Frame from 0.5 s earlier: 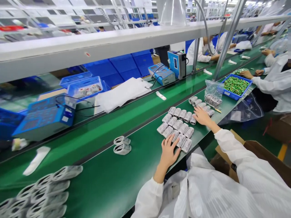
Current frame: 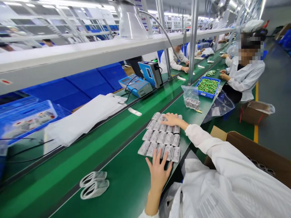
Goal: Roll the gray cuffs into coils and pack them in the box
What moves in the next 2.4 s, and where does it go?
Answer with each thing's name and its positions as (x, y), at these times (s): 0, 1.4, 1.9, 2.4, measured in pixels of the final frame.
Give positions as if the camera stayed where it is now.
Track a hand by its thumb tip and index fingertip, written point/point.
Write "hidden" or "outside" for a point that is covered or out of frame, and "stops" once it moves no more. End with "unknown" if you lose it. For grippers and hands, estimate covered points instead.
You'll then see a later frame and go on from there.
row of five gray cuffs: (167, 118) (128, 142) (128, 142) (125, 143)
row of five gray cuffs: (164, 127) (134, 152) stops
row of five gray cuffs: (161, 137) (143, 159) (141, 160) (141, 160)
row of five gray cuffs: (159, 151) (156, 165) (149, 174) (149, 174)
left hand: (169, 161)/(169, 151) (119, 162)/(110, 159) (116, 155)/(112, 152) (116, 154)/(109, 152)
right hand: (161, 123)/(163, 117) (150, 121)/(149, 122) (146, 129)/(146, 124) (146, 128)/(146, 125)

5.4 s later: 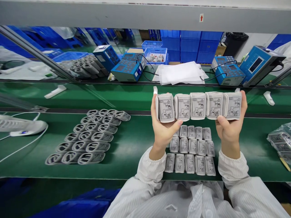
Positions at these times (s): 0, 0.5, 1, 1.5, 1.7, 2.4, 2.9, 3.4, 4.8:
row of five gray cuffs: (198, 107) (198, 106) (198, 106) (198, 107) (197, 106) (195, 107) (193, 105) (193, 105) (190, 107)
left hand: (182, 122)/(156, 95) (181, 122)/(155, 95) (180, 121)/(156, 96) (179, 122)/(154, 96) (179, 122)/(154, 96) (178, 120)/(154, 95) (177, 117)/(153, 94) (178, 117)/(154, 94) unknown

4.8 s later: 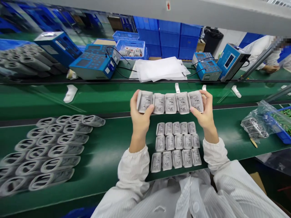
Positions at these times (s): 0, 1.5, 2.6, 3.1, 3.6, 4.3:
row of five gray cuffs: (170, 103) (174, 115) stops
row of five gray cuffs: (176, 128) (160, 111) (160, 111) (159, 111) (162, 109) (162, 109)
right hand: (189, 110)/(199, 91) (190, 110)/(200, 89) (190, 106)/(196, 89) (191, 106)/(196, 89) (188, 106)/(194, 90) (188, 106)/(192, 90)

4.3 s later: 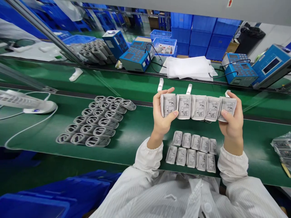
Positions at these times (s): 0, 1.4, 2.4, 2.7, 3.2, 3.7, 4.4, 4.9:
row of five gray cuffs: (199, 107) (199, 108) (198, 127) (198, 130) stops
row of five gray cuffs: (196, 142) (196, 142) (196, 142) (195, 143) (208, 164) (211, 171) (211, 171) (210, 169)
left hand: (178, 113)/(167, 93) (174, 111)/(165, 93) (183, 128)/(185, 123) (178, 140)/(177, 135) (175, 183)/(176, 137) (173, 189)/(175, 140) (171, 191)/(175, 141) (169, 189)/(174, 140)
right hand: (220, 110)/(226, 94) (234, 108)/(227, 94) (213, 132)/(216, 122) (210, 146)/(211, 143) (234, 164)/(238, 148) (239, 171)/(243, 156) (238, 171)/(240, 156) (237, 171)/(239, 156)

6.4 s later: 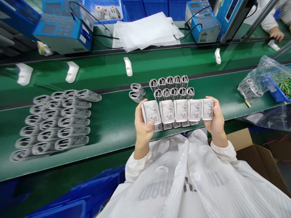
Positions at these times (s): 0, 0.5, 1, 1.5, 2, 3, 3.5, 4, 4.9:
row of five gray cuffs: (181, 111) (172, 101) stops
row of five gray cuffs: (176, 125) (176, 125) (176, 117) (179, 117) (179, 119) (177, 120) (178, 120) (178, 122) (177, 124)
left hand: (151, 125)/(144, 101) (152, 113)/(150, 107) (164, 130)/(154, 113) (165, 137)/(145, 109) (166, 138)/(143, 109) (165, 139)/(142, 110) (164, 141)/(141, 110) (161, 146)/(141, 112) (158, 147)/(139, 113)
right hand: (212, 105)/(206, 98) (191, 108)/(193, 101) (190, 125)/(199, 109) (197, 133)/(211, 108) (199, 135)/(212, 107) (199, 132)/(211, 107) (199, 136)/(212, 107) stops

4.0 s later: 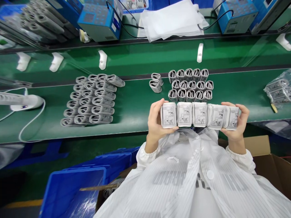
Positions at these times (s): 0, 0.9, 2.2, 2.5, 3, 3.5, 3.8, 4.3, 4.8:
row of five gray cuffs: (189, 74) (189, 74) (189, 74) (189, 74) (189, 74) (189, 74) (189, 74) (166, 75) (150, 72)
row of five gray cuffs: (192, 85) (192, 85) (192, 85) (192, 85) (192, 85) (192, 85) (192, 85) (167, 84) (150, 81)
row of five gray cuffs: (191, 95) (191, 95) (191, 95) (191, 95) (191, 95) (191, 95) (191, 95) (165, 93) (147, 91)
row of five gray cuffs: (200, 114) (200, 116) (189, 104) (188, 104) (188, 104) (188, 104) (188, 104) (165, 105) (146, 101)
pair of gray cuffs: (156, 82) (156, 82) (156, 82) (155, 79) (165, 85) (207, 92) (228, 96) stops
left hand: (178, 136)/(163, 100) (175, 135)/(162, 101) (176, 109)/(176, 107) (161, 86)/(156, 76) (173, 92)/(166, 79) (208, 97)/(206, 83) (203, 94)/(199, 83) (179, 94)/(173, 84) (161, 94)/(160, 87)
right hand: (216, 134)/(235, 107) (217, 134)/(235, 107) (198, 111)/(193, 101) (190, 94)/(185, 78) (184, 100)/(182, 76) unknown

